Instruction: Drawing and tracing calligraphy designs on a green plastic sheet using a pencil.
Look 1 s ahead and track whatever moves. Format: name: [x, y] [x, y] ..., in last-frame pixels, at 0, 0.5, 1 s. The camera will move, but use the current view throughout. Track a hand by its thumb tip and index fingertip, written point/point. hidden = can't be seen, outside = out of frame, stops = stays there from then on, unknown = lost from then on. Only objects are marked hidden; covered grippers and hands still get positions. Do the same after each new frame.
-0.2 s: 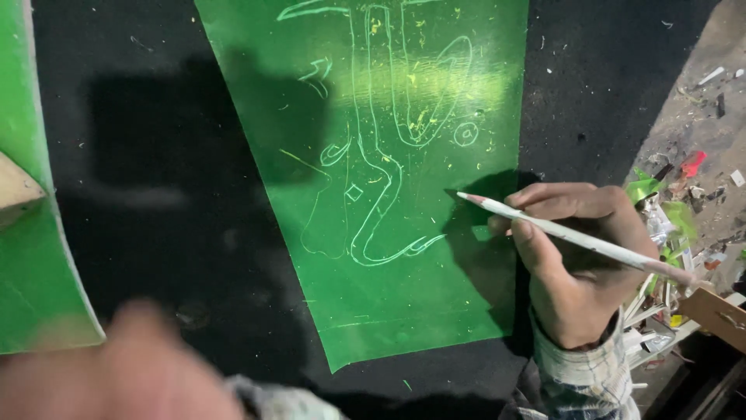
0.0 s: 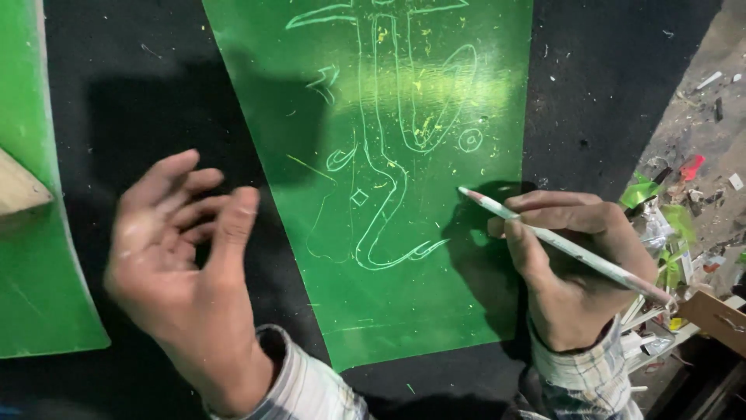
left hand: [239, 189]/[185, 166] [262, 191]/[238, 170] [263, 186]/[243, 174]

